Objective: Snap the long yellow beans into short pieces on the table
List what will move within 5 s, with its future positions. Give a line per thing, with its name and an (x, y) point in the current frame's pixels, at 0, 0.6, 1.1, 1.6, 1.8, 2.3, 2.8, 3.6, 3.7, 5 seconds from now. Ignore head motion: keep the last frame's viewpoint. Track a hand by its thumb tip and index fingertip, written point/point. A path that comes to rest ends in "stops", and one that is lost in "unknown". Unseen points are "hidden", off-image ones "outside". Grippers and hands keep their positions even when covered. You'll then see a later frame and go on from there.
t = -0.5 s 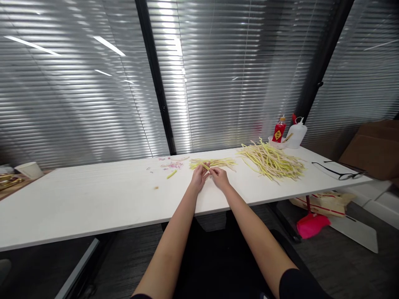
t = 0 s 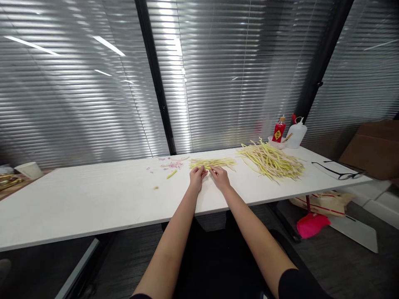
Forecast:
right hand: (210, 170)/(208, 166) (210, 171)/(206, 167) (210, 173)/(206, 173) (209, 174)/(205, 174) (208, 173)/(205, 174) (209, 173)/(209, 178) (207, 176)/(206, 180) (209, 173)/(208, 178) (208, 174)/(207, 179) (210, 170)/(210, 175)

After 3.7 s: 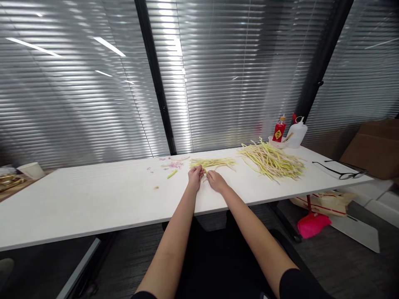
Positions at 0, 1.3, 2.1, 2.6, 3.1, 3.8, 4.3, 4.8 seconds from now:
short yellow-green bean piece: (172, 174) (172, 174) (172, 174) (174, 174) (177, 173) (172, 176) (30, 215) (5, 222)
yellow bean segment: (203, 171) (206, 168) (205, 171) (178, 167) hidden hidden (31, 212) (7, 219)
left hand: (202, 165)/(200, 169) (201, 164)/(202, 165) (207, 167)/(205, 169) (179, 166)/(178, 167) (173, 173)/(173, 174) (164, 179)/(167, 177) (83, 201)/(74, 191) (187, 170)/(182, 160)

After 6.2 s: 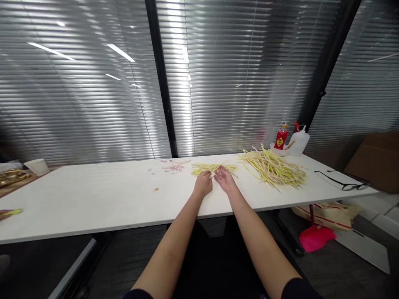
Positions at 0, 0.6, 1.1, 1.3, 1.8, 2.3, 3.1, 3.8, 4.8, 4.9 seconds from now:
long pale pinkish-yellow bean: (216, 173) (220, 172) (220, 172) (218, 174) (211, 172) (208, 178) stops
left hand: (210, 179)/(213, 175) (206, 178)/(209, 170) (205, 175)/(204, 173) (201, 172)/(202, 172) (202, 171)/(198, 168) (201, 171)/(198, 167) (200, 170)/(199, 170) (199, 169)/(198, 171) (191, 168)/(191, 171) (191, 168)/(190, 170)
right hand: (221, 169)/(221, 167) (223, 168)/(225, 166) (225, 167)/(226, 165) (223, 168)/(224, 166) (216, 171)/(214, 169) (211, 175)/(211, 176) (211, 176)/(212, 178) (210, 177)/(211, 178) stops

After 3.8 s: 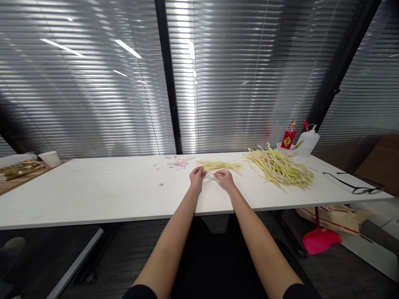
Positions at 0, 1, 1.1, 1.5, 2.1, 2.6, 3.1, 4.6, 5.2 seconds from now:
left hand: (203, 166)/(202, 167) (196, 165)/(195, 167) (195, 165)/(194, 167) (193, 164)/(193, 167) (200, 163)/(200, 165) (210, 169)/(210, 169) (208, 168)/(206, 171) (213, 171)/(213, 171) (212, 171)/(212, 172)

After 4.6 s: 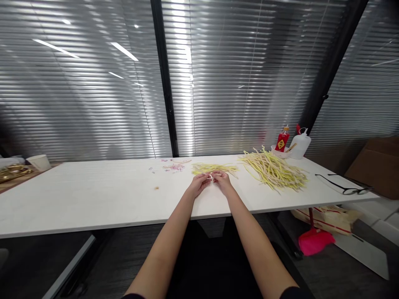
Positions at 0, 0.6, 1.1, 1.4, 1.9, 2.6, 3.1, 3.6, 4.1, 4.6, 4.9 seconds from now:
left hand: (209, 174)/(210, 174) (209, 174)/(208, 175) (211, 177)/(210, 177) (209, 174)/(208, 176) (208, 173)/(208, 176) (211, 175)/(211, 174) (207, 173)/(207, 173) (204, 171)/(203, 173) (207, 172)/(206, 174) (204, 171)/(203, 173) (202, 170)/(202, 172)

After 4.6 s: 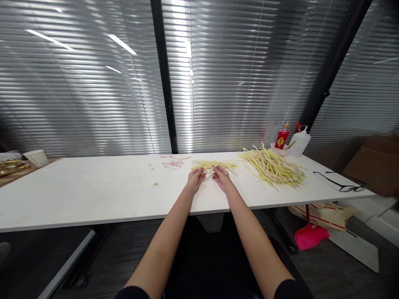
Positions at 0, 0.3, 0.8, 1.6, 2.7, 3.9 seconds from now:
right hand: (214, 168)/(214, 168) (213, 169)/(215, 170) (212, 170)/(213, 170) (209, 172)/(209, 170) (210, 172)/(209, 167) (208, 173)/(206, 171)

